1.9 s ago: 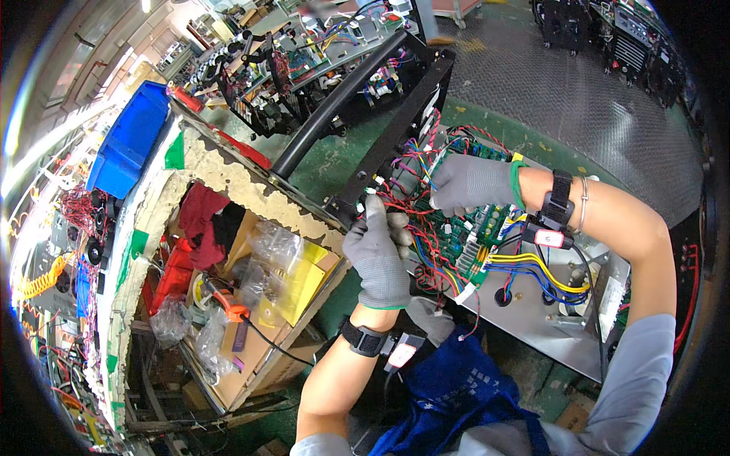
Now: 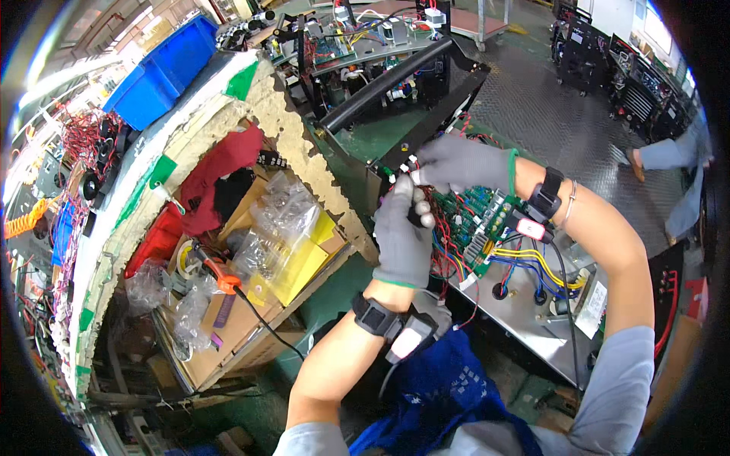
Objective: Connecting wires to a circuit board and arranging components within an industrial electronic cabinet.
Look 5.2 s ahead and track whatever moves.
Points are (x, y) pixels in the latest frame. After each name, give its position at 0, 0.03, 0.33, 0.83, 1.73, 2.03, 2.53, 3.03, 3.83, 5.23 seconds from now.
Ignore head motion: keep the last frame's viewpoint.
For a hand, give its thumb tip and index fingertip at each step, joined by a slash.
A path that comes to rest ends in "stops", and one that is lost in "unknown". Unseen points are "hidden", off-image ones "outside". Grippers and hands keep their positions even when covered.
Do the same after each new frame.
bundle of twisted red and black wires: (436, 207) (433, 207) (435, 195) (443, 194) (429, 200) (427, 195) (431, 191) (426, 188) (432, 199) (441, 185)
left hand: (403, 182)/(410, 183) (400, 180)/(408, 181) (400, 176)/(403, 181) (434, 188)/(436, 189) (387, 212)/(400, 212) (399, 205)/(409, 200) (404, 202)/(406, 191) (402, 200)/(410, 190) (409, 199)/(418, 197) (464, 216)/(434, 177)
right hand: (416, 178)/(422, 183) (415, 179)/(421, 182) (424, 177)/(436, 178) (449, 154)/(461, 169) (396, 185)/(412, 189) (404, 186)/(409, 192) (401, 173)/(402, 182) (419, 179)/(424, 178) (437, 138)/(443, 135) (445, 155)/(449, 150)

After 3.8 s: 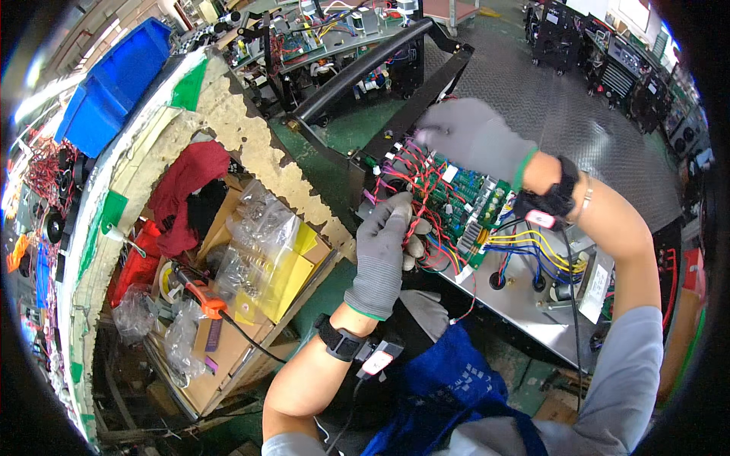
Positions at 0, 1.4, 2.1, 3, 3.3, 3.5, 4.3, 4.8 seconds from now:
bundle of twisted red and black wires: (422, 201) (435, 160) (426, 159) (430, 147) (423, 133) (422, 132) (435, 130) (432, 149)
left hand: (398, 204)/(406, 199) (457, 213)/(420, 173) (459, 199)/(414, 186) (449, 189)/(416, 172) (375, 164)/(389, 174) (371, 155)/(399, 168) (377, 153)/(399, 166) (441, 180)/(424, 170)
right hand: (423, 132)/(428, 129) (430, 149)/(434, 143) (424, 149)/(427, 142) (425, 150)/(428, 143) (426, 151)/(430, 143) (420, 154)/(425, 143) (425, 148)/(428, 138) (428, 146)/(427, 140)

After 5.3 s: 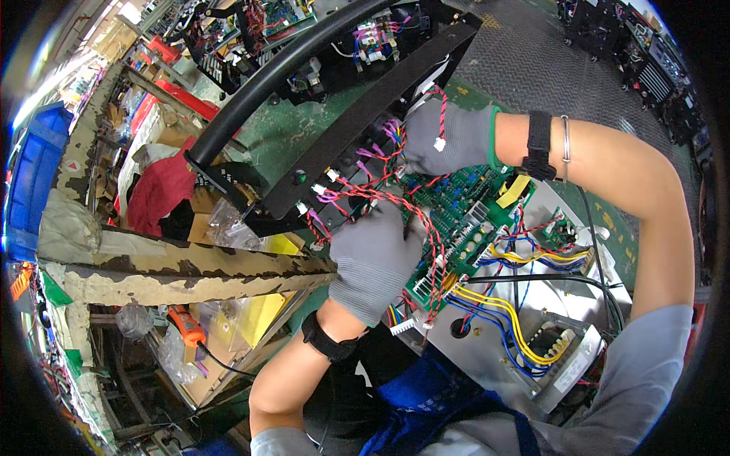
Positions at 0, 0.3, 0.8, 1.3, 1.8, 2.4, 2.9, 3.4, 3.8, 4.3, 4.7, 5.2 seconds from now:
twisted red lead with white plug: (443, 119) (443, 118) (447, 116) (446, 118) (431, 122) (405, 125) (429, 109) (436, 117) (431, 117) (429, 128) (429, 134) (441, 116)
left hand: (418, 220)/(393, 208) (423, 235)/(403, 230) (376, 222)/(354, 221) (418, 225)/(395, 220) (411, 212)/(386, 171) (403, 209)/(386, 168) (413, 209)/(389, 172) (411, 204)/(396, 165) (406, 206)/(387, 172) (410, 209)/(392, 173) (407, 215)/(387, 181) (423, 246)/(384, 221)
right hand: (412, 163)/(423, 153) (416, 162)/(420, 152) (417, 165)/(423, 149) (421, 162)/(425, 151) (415, 162)/(417, 150) (404, 164)/(400, 152) (428, 149)/(432, 136) (403, 165)/(417, 138) (395, 173)/(410, 147) (397, 172)/(409, 153) (393, 188)/(403, 165) (390, 185)/(401, 160)

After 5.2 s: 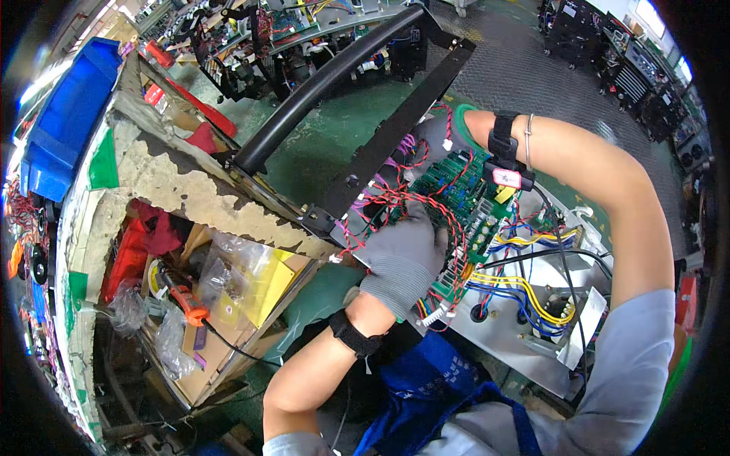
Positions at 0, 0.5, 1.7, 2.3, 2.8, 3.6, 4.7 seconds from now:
left hand: (438, 232)/(401, 210) (440, 220)/(418, 185) (394, 219)/(373, 212) (411, 224)/(395, 228) (393, 222)/(383, 223) (398, 225)/(380, 226) (418, 229)/(394, 227)
right hand: (403, 180)/(410, 162) (408, 186)/(421, 161) (444, 163)/(435, 150) (436, 156)/(431, 160) (424, 146)/(430, 160) (410, 175)/(425, 182) (425, 154)/(435, 156)

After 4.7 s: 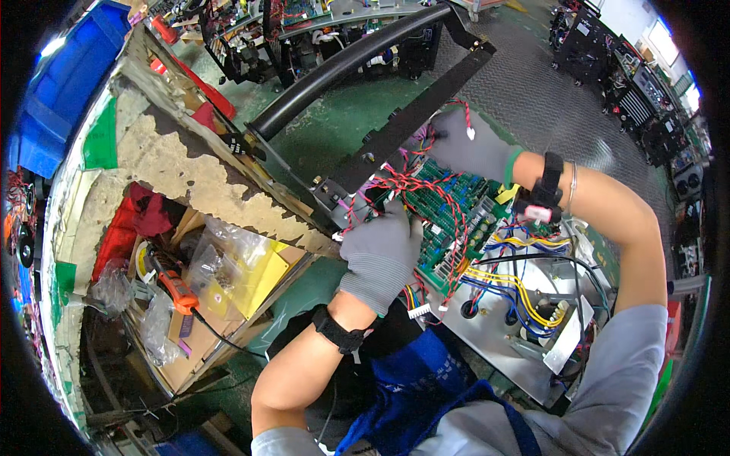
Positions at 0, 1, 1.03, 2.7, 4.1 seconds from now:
green circuit board: (447, 219) (447, 212) (449, 211) (446, 198) (454, 204)
twisted red lead with white plug: (468, 114) (464, 113) (461, 102) (456, 122) (456, 122)
left hand: (416, 224)/(391, 220) (424, 238)/(399, 231) (424, 238)/(400, 230) (415, 249)/(401, 233) (405, 252)/(393, 234)
right hand: (428, 149)/(437, 152) (444, 136)/(446, 134) (448, 135)/(450, 128) (446, 123)/(450, 112) (426, 114)/(431, 110)

